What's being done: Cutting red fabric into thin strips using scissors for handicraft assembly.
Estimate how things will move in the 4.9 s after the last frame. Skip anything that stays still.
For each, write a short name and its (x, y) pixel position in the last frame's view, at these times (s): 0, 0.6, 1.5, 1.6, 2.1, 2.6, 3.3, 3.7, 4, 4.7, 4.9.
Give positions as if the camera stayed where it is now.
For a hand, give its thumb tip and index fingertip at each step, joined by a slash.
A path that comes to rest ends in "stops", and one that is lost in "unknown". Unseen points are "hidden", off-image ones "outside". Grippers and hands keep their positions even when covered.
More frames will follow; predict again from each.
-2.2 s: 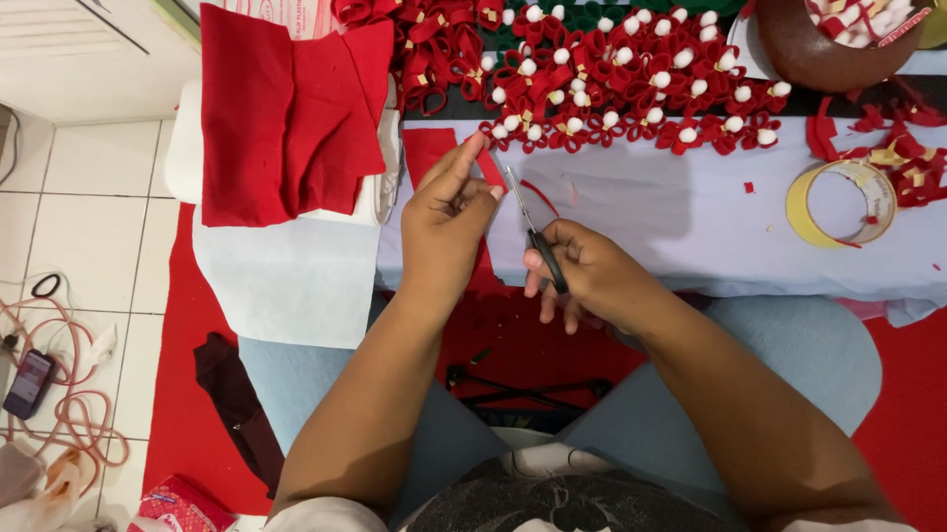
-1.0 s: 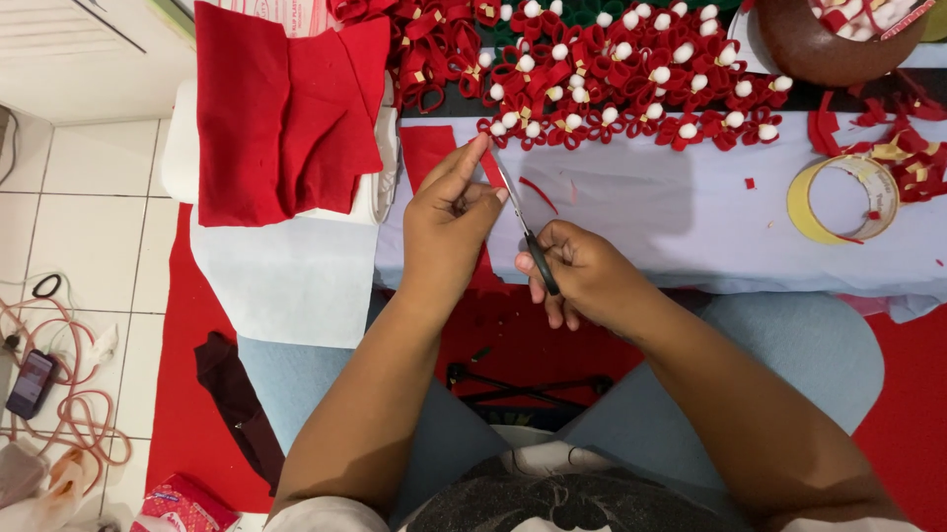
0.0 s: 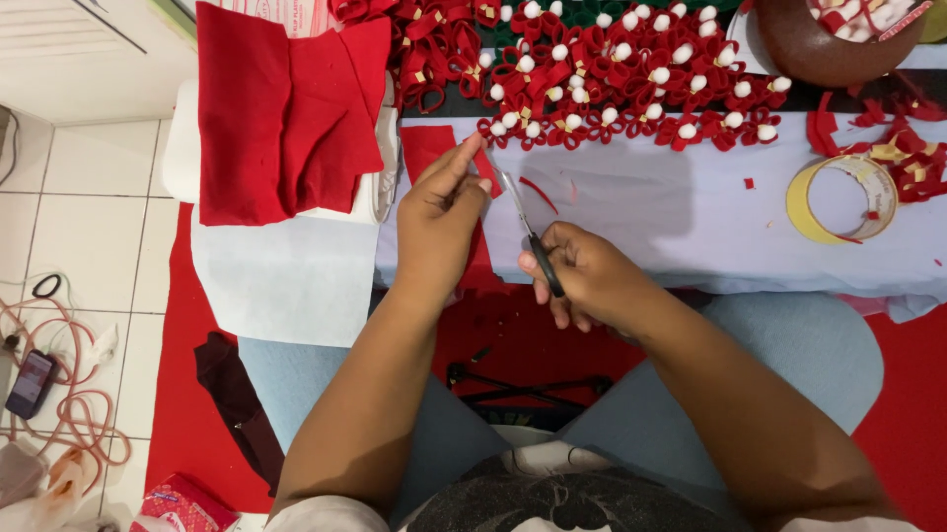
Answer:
narrow red fabric strip: (487, 171) (500, 174) (491, 174) (497, 177) (512, 180) stops
left hand: (483, 189)/(474, 137) (497, 198)/(489, 138) (495, 201)/(480, 133) (501, 205)/(488, 136) (513, 207)/(500, 139) stops
right hand: (523, 258)/(537, 267) (528, 254)/(542, 265) (534, 259)/(546, 272) (534, 259)/(545, 270) (534, 247)/(543, 262) stops

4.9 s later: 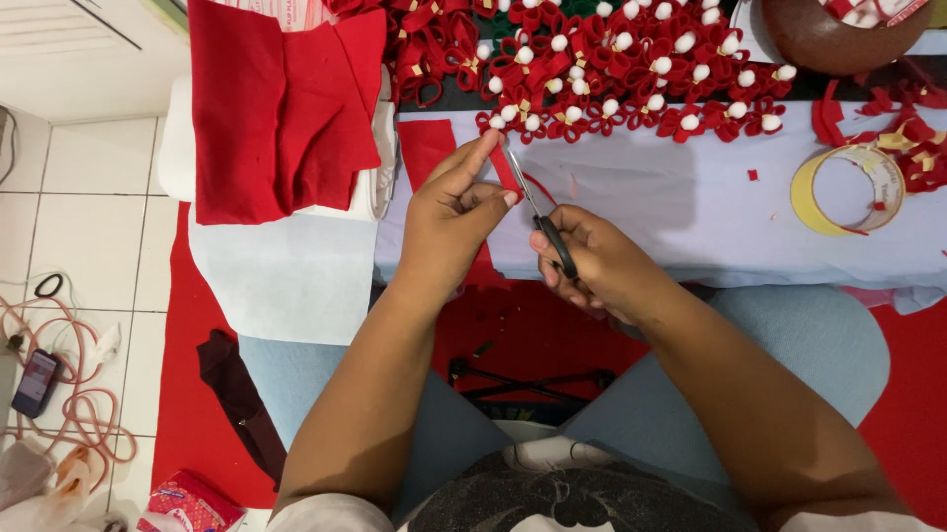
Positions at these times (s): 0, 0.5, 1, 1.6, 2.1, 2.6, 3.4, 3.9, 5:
black-handled scissors: (540, 220) (535, 222) (533, 220) (533, 218) (537, 218) (538, 216) (538, 214) (538, 216) (638, 149)
narrow red fabric strip: (505, 171) (506, 174) (504, 172) (504, 172) (507, 172) (513, 176) (513, 175) (514, 178) (533, 197)
left hand: (509, 199)/(490, 130) (510, 201)/(494, 132) (509, 199)/(492, 130) (508, 199)/(491, 130) (510, 200)/(494, 132) (516, 204)/(502, 135) (515, 203)/(499, 133) (516, 207)/(501, 136) (533, 229)/(497, 124)
right hand: (532, 236)/(542, 249) (530, 239)/(538, 251) (528, 238)/(538, 252) (528, 239)/(537, 252) (531, 235)/(539, 249) (530, 235)/(540, 247) (528, 232)/(539, 245) (529, 233)/(540, 248) (592, 193)/(624, 150)

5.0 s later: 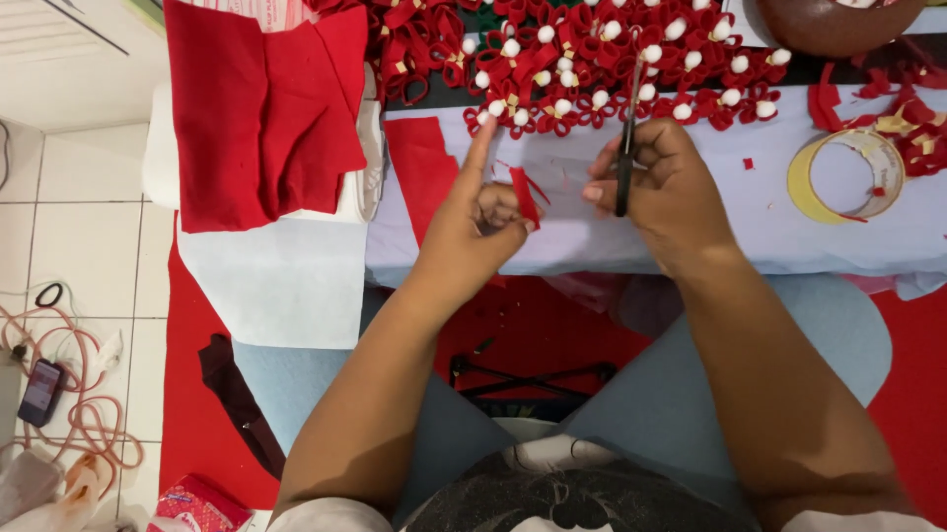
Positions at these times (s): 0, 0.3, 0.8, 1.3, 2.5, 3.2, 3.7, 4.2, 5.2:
black-handled scissors: (627, 145) (580, 174) (588, 163) (565, 173) (514, 235) (512, 235) (514, 233) (519, 227) (517, 225)
narrow red fabric strip: (524, 197) (543, 224) (530, 203) (515, 193) (467, 162) (471, 163) (473, 162) (481, 181) (494, 190)
left hand: (525, 228)/(485, 124) (537, 256)/(534, 155) (498, 207)/(489, 129) (487, 183)/(486, 148) (475, 189)/(462, 138) (477, 188)/(463, 137) (481, 188)/(468, 137) (477, 186)/(464, 146) (488, 191)/(481, 156)
right hand: (583, 191)/(614, 147) (543, 217)/(577, 157) (552, 201)/(589, 151) (531, 213)/(564, 168) (507, 256)/(514, 265) (506, 256)/(514, 267) (506, 249)/(515, 261) stops

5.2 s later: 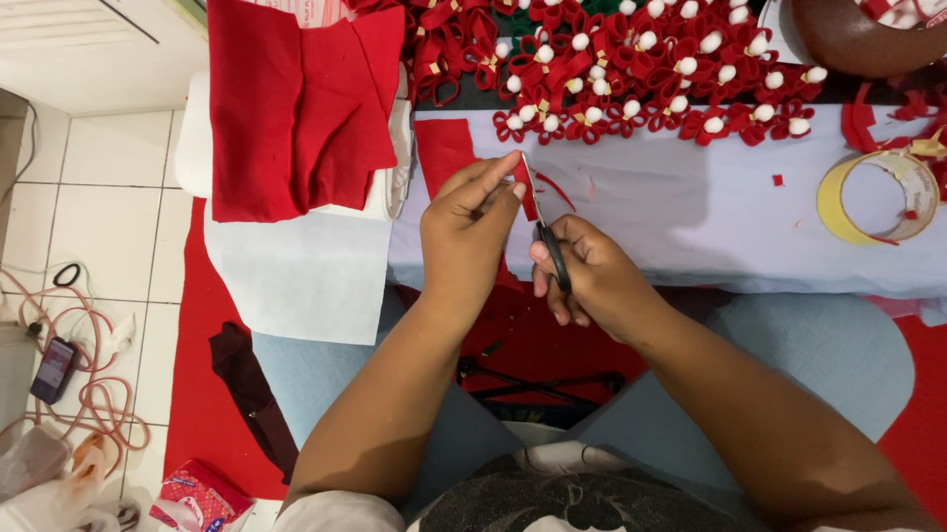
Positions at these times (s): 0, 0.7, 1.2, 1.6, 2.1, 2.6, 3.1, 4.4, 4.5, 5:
black-handled scissors: (543, 226) (543, 226) (547, 223) (574, 218) (627, 165) (616, 164) (609, 161) (650, 153) (644, 151) (671, 137)
narrow red fabric strip: (524, 189) (525, 189) (526, 188) (529, 188) (576, 234) (558, 202) (583, 219) hidden hidden hidden
wide red fabric strip: (445, 157) (445, 157) (445, 157) (445, 157) (445, 157) (445, 157) (445, 157) (567, 208) (583, 213) (595, 213)
left hand: (517, 190)/(512, 154) (519, 190)/(512, 153) (516, 192)/(508, 152) (521, 190)/(503, 140) (569, 234)/(578, 204) (540, 208)/(543, 164) (558, 213)/(568, 164) (541, 223)/(519, 134) (563, 232)/(554, 151) (580, 238)/(522, 129)
right hand: (535, 245)/(540, 258) (537, 244)/(543, 256) (541, 241)/(545, 251) (551, 234)/(565, 225) (587, 206)/(615, 176) (590, 189)/(618, 162) (586, 198)/(610, 168) (605, 209)/(641, 143) (596, 202)/(634, 143) (601, 194)/(646, 141)

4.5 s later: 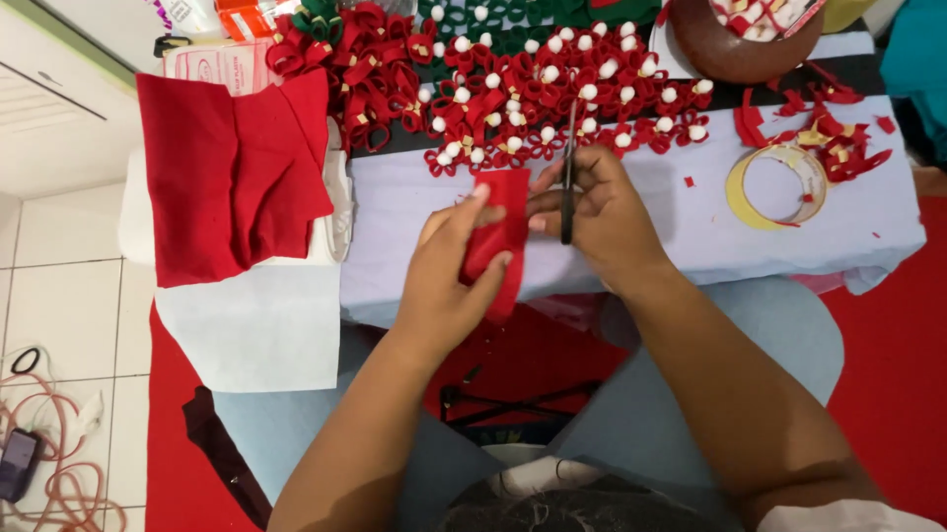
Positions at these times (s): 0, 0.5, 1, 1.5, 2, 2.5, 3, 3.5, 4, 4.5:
black-handled scissors: (568, 174) (587, 161) (575, 174) (553, 194) (587, 241) (562, 249) (559, 247) (568, 240) (573, 242) (582, 248)
wide red fabric strip: (499, 239) (516, 238) (507, 263) (510, 289) (478, 269) (476, 269) (480, 271) (480, 270) (488, 274) (492, 275)
left hand: (503, 256)/(479, 185) (519, 260)/(452, 168) (511, 262)/(530, 238) (532, 283)/(548, 270) (494, 247)/(504, 250) (499, 243)/(508, 249) (503, 246)/(511, 250) (496, 240)/(514, 247) (506, 248)/(530, 248) (492, 243)/(515, 256)
right hand: (532, 225)/(558, 168) (534, 218)/(567, 166) (535, 222)/(567, 167) (526, 246)/(550, 184) (601, 276)/(596, 250) (572, 282)/(582, 269) (570, 280)/(579, 269) (579, 272)/(580, 258) (586, 274)/(588, 260) (595, 277)/(599, 269)

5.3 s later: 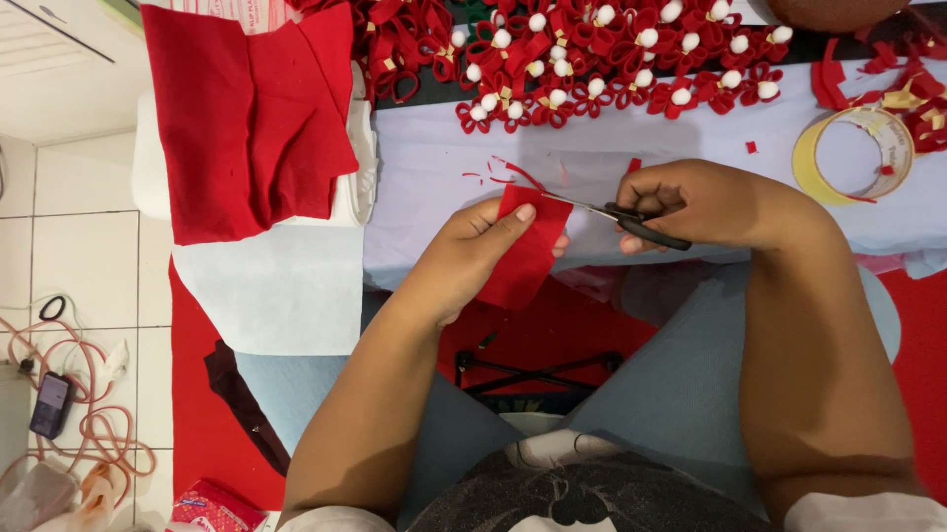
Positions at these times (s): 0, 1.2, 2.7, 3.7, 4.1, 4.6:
black-handled scissors: (616, 216) (608, 218) (595, 213) (590, 213) (585, 211) (591, 206)
right hand: (627, 246)/(632, 238) (616, 244)/(626, 242) (606, 233)/(612, 235) (601, 241)/(609, 232) (594, 239)/(602, 233) (598, 232)/(604, 225)

